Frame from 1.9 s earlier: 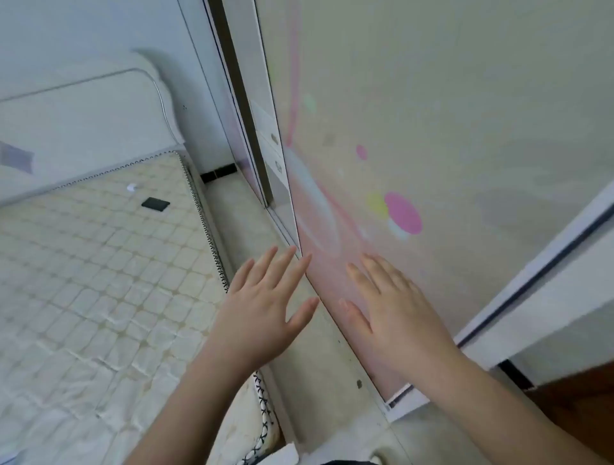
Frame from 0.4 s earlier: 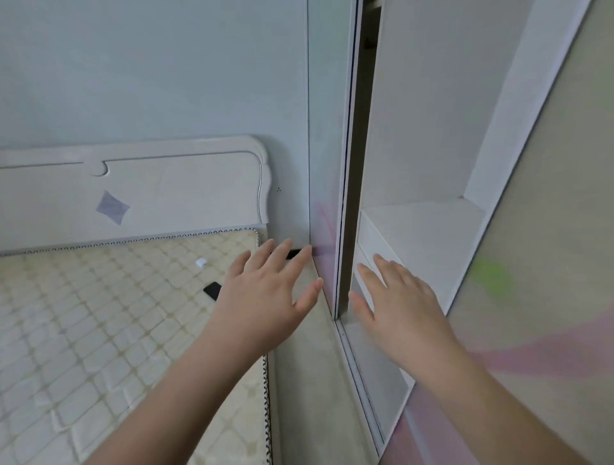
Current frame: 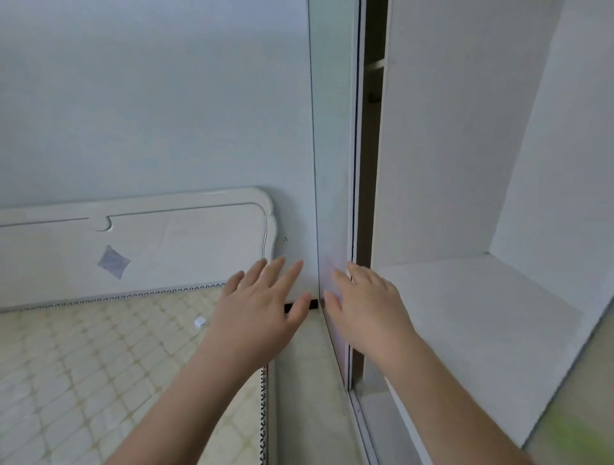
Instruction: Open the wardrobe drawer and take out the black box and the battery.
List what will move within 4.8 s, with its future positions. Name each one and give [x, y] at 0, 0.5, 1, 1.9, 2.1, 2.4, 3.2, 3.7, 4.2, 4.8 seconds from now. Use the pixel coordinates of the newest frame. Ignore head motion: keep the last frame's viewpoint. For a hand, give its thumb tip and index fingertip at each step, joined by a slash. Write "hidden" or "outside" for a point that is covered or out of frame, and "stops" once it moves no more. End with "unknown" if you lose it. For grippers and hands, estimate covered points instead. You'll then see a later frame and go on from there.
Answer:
white wardrobe drawer: [410, 426] [410, 426] [410, 426] [410, 426] [410, 426] [410, 426] [410, 426] [410, 426] [399, 305] [388, 305]
left hand: [307, 295]/[298, 269] [284, 201]/[289, 187] [369, 161]/[378, 146] [431, 155]/[450, 145] [430, 178]/[450, 170] [418, 243]/[439, 238] [390, 334]/[398, 332] [393, 343]/[402, 344] [401, 342]/[396, 345] [383, 346]/[377, 349]
right hand: [329, 289]/[333, 266] [336, 202]/[342, 196] [399, 168]/[409, 159] [455, 151]/[475, 146] [446, 178]/[473, 180] [437, 242]/[459, 245] [401, 349]/[408, 351] [406, 360]/[412, 365] [409, 356]/[401, 356] [390, 354]/[384, 365]

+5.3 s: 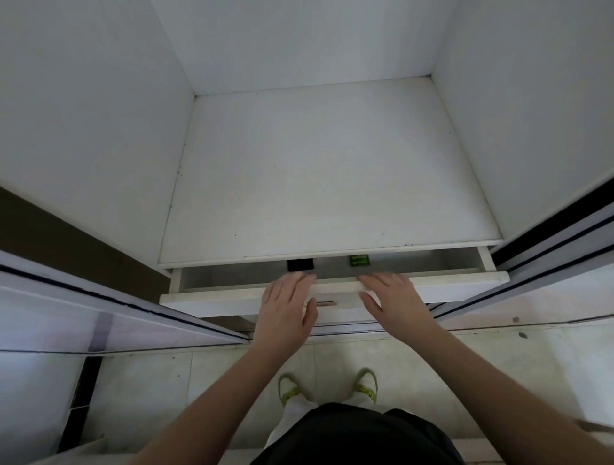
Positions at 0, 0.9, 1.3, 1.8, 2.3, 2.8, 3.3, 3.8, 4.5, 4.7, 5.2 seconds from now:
white wardrobe drawer: [333, 290] [345, 369] stops
black box outer sleeve: [300, 265] [302, 280] [301, 281] [310, 307] [310, 314] [316, 318] [315, 315] [319, 313] [365, 314] [385, 316] [571, 379]
green battery pack: [359, 261] [359, 261] [363, 276] [365, 282] [370, 290] [370, 294] [368, 297] [371, 304] [419, 319] [459, 339] outside
left hand: [310, 300]/[311, 282] [311, 286]/[292, 275] [313, 288]/[280, 285] [323, 317]/[292, 309] [319, 326]/[296, 322] [326, 330]/[304, 327] [324, 325]/[304, 320] [326, 319]/[313, 312] [367, 326]/[359, 313] [387, 329]/[380, 314] [553, 389]/[563, 363]
right hand: [362, 293]/[361, 284] [368, 292]/[373, 293] [360, 287]/[381, 277] [354, 291]/[379, 289] [355, 310]/[379, 296] [357, 313]/[376, 300] [355, 315]/[366, 300] [352, 313]/[355, 309] [407, 320]/[409, 314] [452, 320]/[439, 323] outside

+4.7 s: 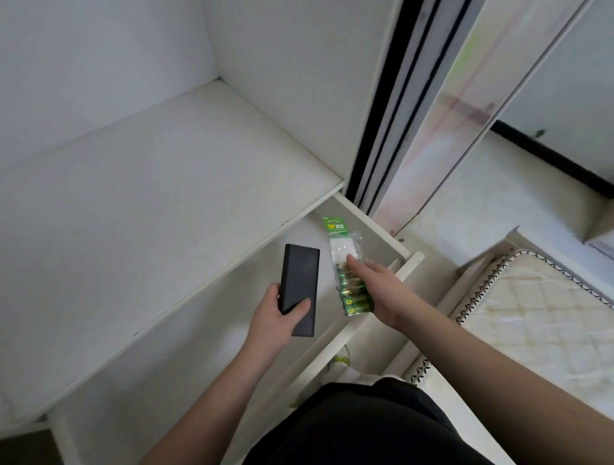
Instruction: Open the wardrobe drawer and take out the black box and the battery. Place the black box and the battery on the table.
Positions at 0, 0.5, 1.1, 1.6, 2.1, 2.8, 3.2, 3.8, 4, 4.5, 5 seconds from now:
black box outer sleeve: [299, 290] [416, 247] [549, 220] outside outside outside outside outside outside outside outside
green battery pack: [347, 266] [465, 243] outside outside outside outside outside outside outside outside outside
left hand: [308, 299]/[296, 291] [420, 258]/[415, 238] [560, 209]/[550, 213] outside outside outside outside outside outside outside outside
right hand: [345, 258]/[339, 266] [468, 233]/[451, 242] outside/[595, 248] outside outside outside outside outside outside outside outside

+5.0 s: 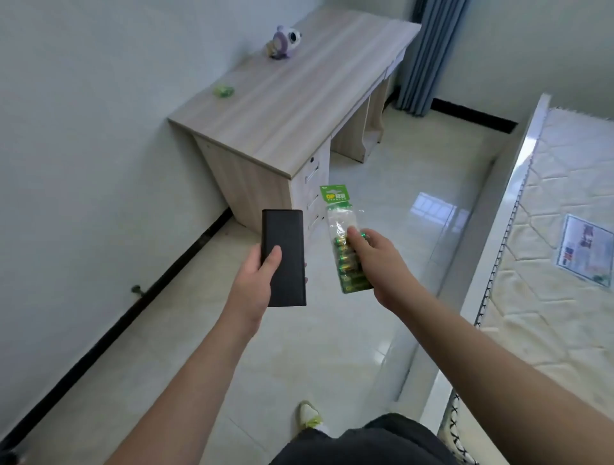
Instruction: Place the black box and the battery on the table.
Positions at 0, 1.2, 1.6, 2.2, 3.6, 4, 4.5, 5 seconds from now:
black box outer sleeve: [284, 257] [316, 88] [300, 55] outside [309, 65] [319, 80] stops
green battery pack: [345, 239] [366, 83] [351, 50] outside [326, 59] [333, 67] stops
left hand: [280, 247]/[288, 243] [314, 76]/[316, 81] [299, 46]/[301, 46] outside [309, 62]/[307, 67] [319, 76]/[314, 83] [319, 79]/[312, 82] [320, 78]/[309, 82]
right hand: [350, 227]/[343, 241] [370, 69]/[364, 83] [354, 39]/[349, 49] outside [325, 53]/[325, 59] [334, 61]/[337, 62] stops

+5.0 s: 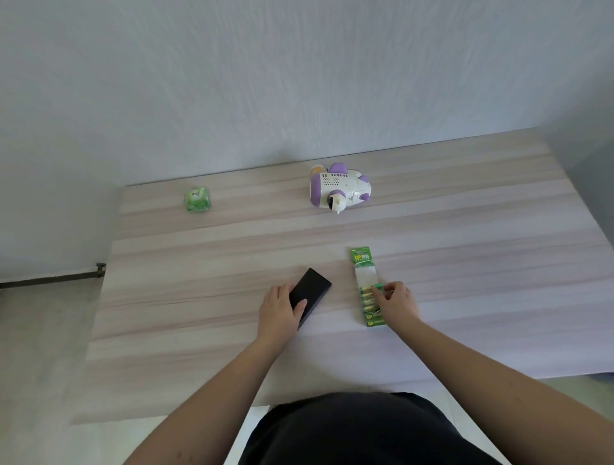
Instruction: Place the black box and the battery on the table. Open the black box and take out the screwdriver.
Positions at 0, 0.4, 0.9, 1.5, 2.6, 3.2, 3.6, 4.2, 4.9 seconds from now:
black box outer sleeve: [304, 297] [297, 306] [282, 314] [279, 317] [275, 316] [275, 318] [273, 318] [263, 321] [258, 324]
left hand: [303, 300]/[291, 286] [291, 321]/[287, 288] [274, 328]/[270, 295] [272, 311]/[253, 311] [262, 310]/[240, 301] [287, 333]/[287, 301] [284, 336]/[285, 305] [272, 337]/[274, 307] [271, 339]/[270, 310]
right hand: [374, 288]/[386, 289] [382, 296]/[391, 296] [321, 319]/[327, 315] [304, 317]/[319, 319] [312, 309]/[317, 316] [308, 312]/[315, 314] [307, 313]/[315, 315] [308, 313]/[314, 317] [302, 315]/[314, 319]

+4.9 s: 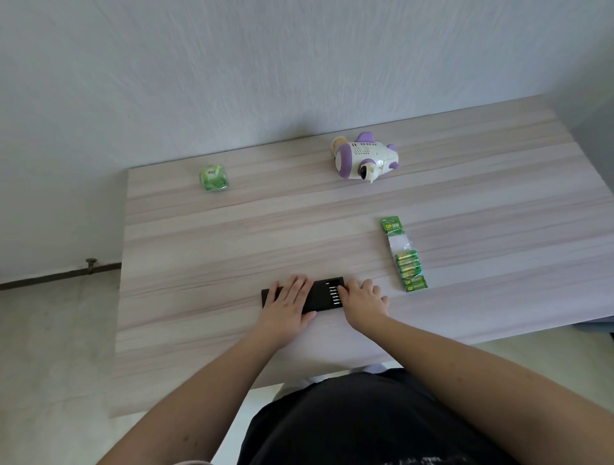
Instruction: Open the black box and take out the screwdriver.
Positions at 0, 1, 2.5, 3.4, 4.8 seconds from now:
black box outer sleeve: [296, 299] [301, 302] [294, 302] [281, 307] [258, 301]
black screwdriver bit tray: [337, 292] [342, 297] [337, 295] [330, 298] [318, 297]
left hand: [313, 311]/[305, 285] [330, 319]/[319, 288] [323, 314]/[314, 286] [308, 314]/[299, 289] [267, 292]/[252, 278]

